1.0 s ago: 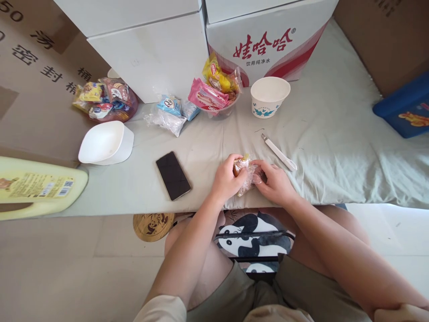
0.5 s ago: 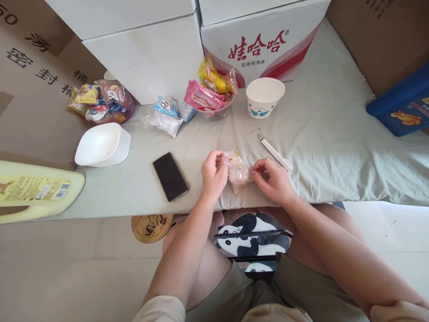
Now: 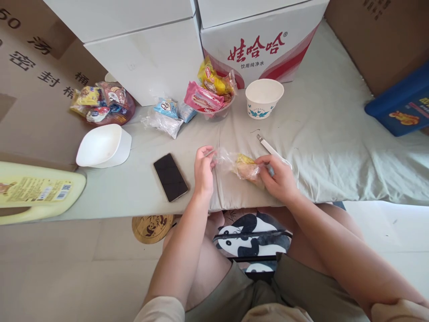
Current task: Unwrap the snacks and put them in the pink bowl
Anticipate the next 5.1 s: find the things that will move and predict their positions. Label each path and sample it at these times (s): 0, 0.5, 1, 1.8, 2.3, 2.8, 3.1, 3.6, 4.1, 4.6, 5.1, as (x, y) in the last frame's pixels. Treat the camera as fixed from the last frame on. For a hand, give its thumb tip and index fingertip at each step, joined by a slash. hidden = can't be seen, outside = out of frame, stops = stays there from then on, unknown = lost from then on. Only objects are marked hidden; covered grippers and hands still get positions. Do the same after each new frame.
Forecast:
yellow snack packet: (248, 167) (245, 168) (236, 160) (234, 156) (237, 161) (236, 162) (237, 163) (236, 163) (237, 162) (238, 166) (238, 166)
clear plastic wrap: (237, 165) (242, 170) (236, 163) (241, 157) (237, 163) (236, 165) (236, 165) (236, 166) (234, 173) (230, 183) (240, 183)
left hand: (216, 155)/(213, 150) (225, 156)/(222, 158) (229, 163)/(223, 154) (217, 159)/(219, 162) (221, 161)/(223, 164) (223, 163)/(225, 168) (223, 163)/(224, 168) (224, 164)/(226, 169) (224, 165)/(221, 154) (208, 153)/(207, 155) (225, 166)/(220, 166)
right hand: (262, 169)/(255, 167) (267, 166)/(261, 166) (257, 168)/(255, 164) (273, 162)/(272, 154) (258, 169)/(251, 167) (257, 170)/(251, 171) (257, 171)/(251, 172) (255, 171)/(249, 173) (261, 166)/(257, 167) (255, 173)/(248, 169) (255, 173)/(245, 168)

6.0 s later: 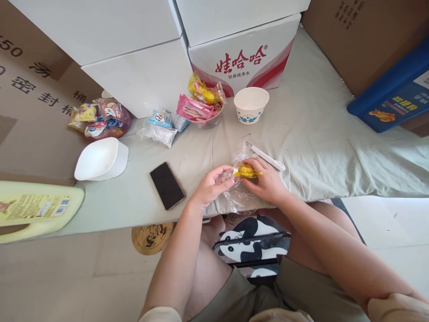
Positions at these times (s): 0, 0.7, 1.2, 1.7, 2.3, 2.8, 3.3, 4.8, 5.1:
yellow snack packet: (247, 171) (270, 158) (285, 154) (287, 155) (290, 156) (257, 109) (221, 57) (208, 83) (208, 83)
clear plastic wrap: (237, 186) (234, 177) (221, 172) (223, 173) (222, 172) (213, 177) (211, 172) (203, 170) (209, 164)
left hand: (236, 180)/(234, 171) (212, 169)/(212, 166) (189, 169)/(185, 168) (190, 169)/(186, 169) (193, 167)/(188, 167) (183, 169)/(180, 168) (181, 169)/(178, 168) (182, 169)/(179, 168) (188, 168)/(186, 165)
right hand: (242, 178)/(240, 165) (262, 163)/(260, 154) (279, 156)/(274, 152) unknown

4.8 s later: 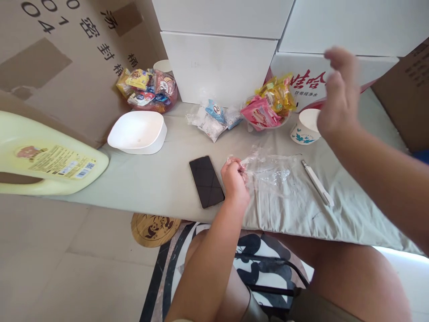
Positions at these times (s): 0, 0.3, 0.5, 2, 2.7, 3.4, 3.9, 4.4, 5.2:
clear plastic wrap: (268, 176) (273, 172) (278, 180) (310, 184) (302, 184) (278, 187) (304, 221) (307, 202) (306, 206)
left hand: (241, 168)/(237, 165) (249, 169)/(246, 165) (251, 169)/(250, 162) (268, 191)/(268, 192) (275, 185)/(259, 170) (249, 181)/(249, 165) (282, 187)/(279, 179) (297, 193)/(285, 186) (288, 184)/(284, 185)
right hand: (319, 86)/(308, 63) (288, 206)/(281, 185) (285, 210)/(278, 206) (363, 196)/(365, 199) (343, 184)/(344, 180) (315, 207)/(300, 190) (305, 212)/(299, 192) (320, 200)/(317, 202) (332, 200)/(324, 200)

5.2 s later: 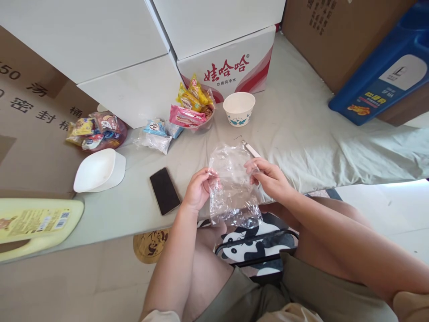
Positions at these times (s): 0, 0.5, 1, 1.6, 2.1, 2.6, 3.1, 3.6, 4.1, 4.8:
clear plastic wrap: (233, 186) (236, 189) (236, 188) (232, 182) (233, 176) (229, 179) (232, 175) (238, 183) (239, 180) (215, 165)
left hand: (211, 174)/(214, 175) (206, 164)/(218, 171) (222, 174)/(220, 175) (222, 178)/(213, 163) (220, 171)/(219, 170) (204, 164)/(207, 170) (208, 167)/(210, 169) (228, 178)/(229, 175) (231, 179)/(230, 168) (211, 161)/(206, 168)
right hand: (252, 174)/(248, 175) (250, 174)/(247, 188) (242, 179)/(240, 172) (242, 175)/(241, 173) (242, 175)/(244, 177) (255, 165)/(250, 172) (245, 174)/(248, 164) (242, 181)/(243, 176) (242, 181)/(245, 183) (234, 176)/(241, 180)

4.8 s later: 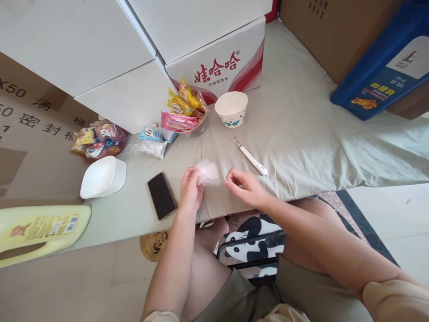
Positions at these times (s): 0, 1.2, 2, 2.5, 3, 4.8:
yellow snack packet: (189, 95) (189, 95) (189, 95) (188, 98) (253, 81) hidden
clear plastic wrap: (206, 173) hidden hidden hidden (331, 131) hidden
white paper cup with blue pattern: (231, 109) (231, 109) (231, 109) (253, 115) (329, 131) (295, 82)
pink bowl filled with snacks: (186, 117) (186, 117) (186, 117) (189, 118) (242, 101) (270, 33)
right hand: (224, 184)/(231, 188) (219, 196)/(220, 198) (238, 138)/(231, 130) (255, 129)/(255, 132) (335, 147)/(331, 149) (294, 128)/(297, 110)

